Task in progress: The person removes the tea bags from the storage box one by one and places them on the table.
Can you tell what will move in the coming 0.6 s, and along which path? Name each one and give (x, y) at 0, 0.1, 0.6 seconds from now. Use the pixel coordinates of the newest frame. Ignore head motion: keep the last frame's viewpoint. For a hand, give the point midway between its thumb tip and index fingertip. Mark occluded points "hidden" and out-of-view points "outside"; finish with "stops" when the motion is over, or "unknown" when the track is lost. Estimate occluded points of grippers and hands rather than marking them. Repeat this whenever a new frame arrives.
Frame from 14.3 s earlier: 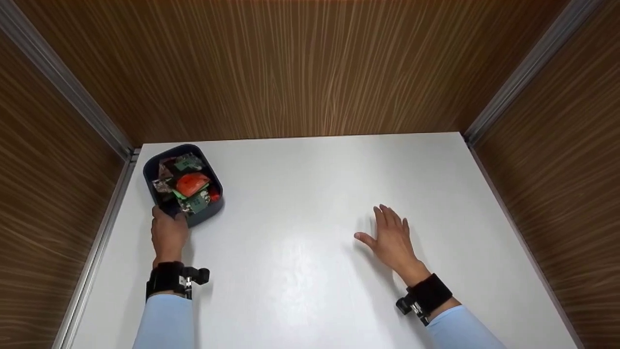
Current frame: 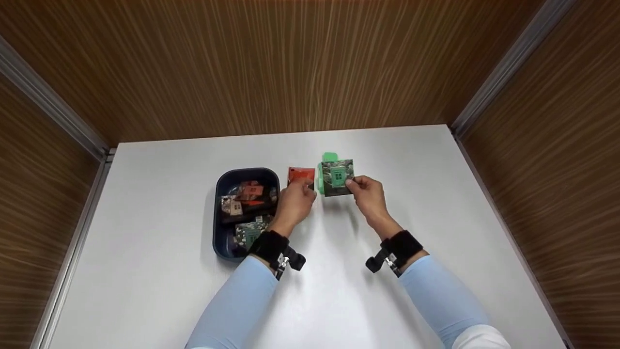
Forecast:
dark green tea bag: (338, 177) (347, 176) (361, 177)
right hand: (352, 181) (361, 178) (374, 176)

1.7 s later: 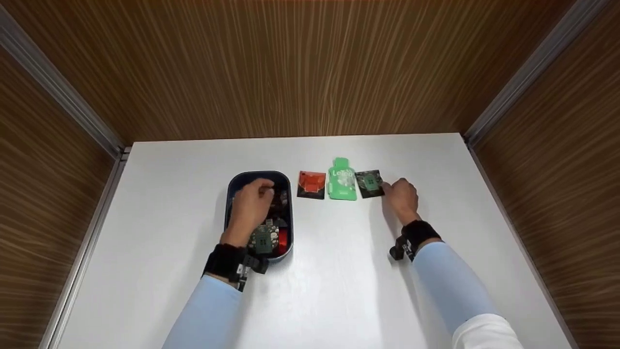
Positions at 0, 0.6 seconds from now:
left hand: (278, 185) (260, 224)
right hand: (392, 185) (333, 202)

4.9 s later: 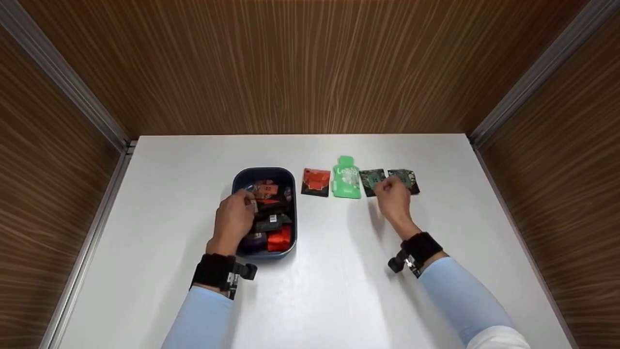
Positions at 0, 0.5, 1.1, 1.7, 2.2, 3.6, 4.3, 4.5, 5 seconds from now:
red and black tea bag: hidden hidden hidden (276, 199) (268, 206) (338, 200) (432, 179) (435, 177) (428, 181)
left hand: (259, 199) (275, 191) (282, 210) (269, 194) (260, 191) (313, 207) (307, 211) (304, 211) (300, 212)
right hand: (384, 184) (334, 204) (324, 215) (323, 218) (320, 220) (349, 204) (445, 179) (448, 175) (442, 185)

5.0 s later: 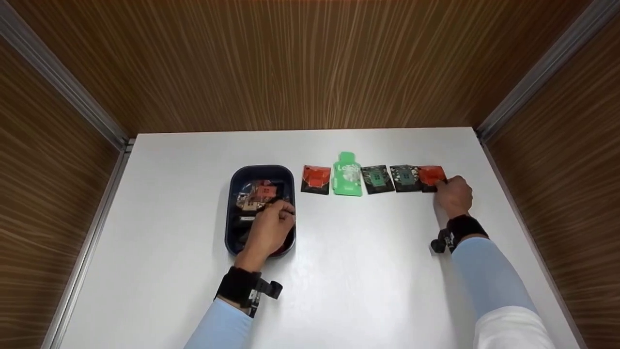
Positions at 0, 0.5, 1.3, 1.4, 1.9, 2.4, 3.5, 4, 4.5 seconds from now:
light green and yellow tea bag: hidden hidden hidden hidden hidden (274, 224) (290, 191) (295, 211) (326, 213)
left hand: (298, 211) (296, 211) (260, 204) (261, 211) (271, 223) (270, 205) (285, 196) (295, 209) (303, 221)
right hand: (447, 182) (446, 178) (346, 191) (328, 198) (297, 216) (297, 214) (300, 204) (313, 210) (341, 214)

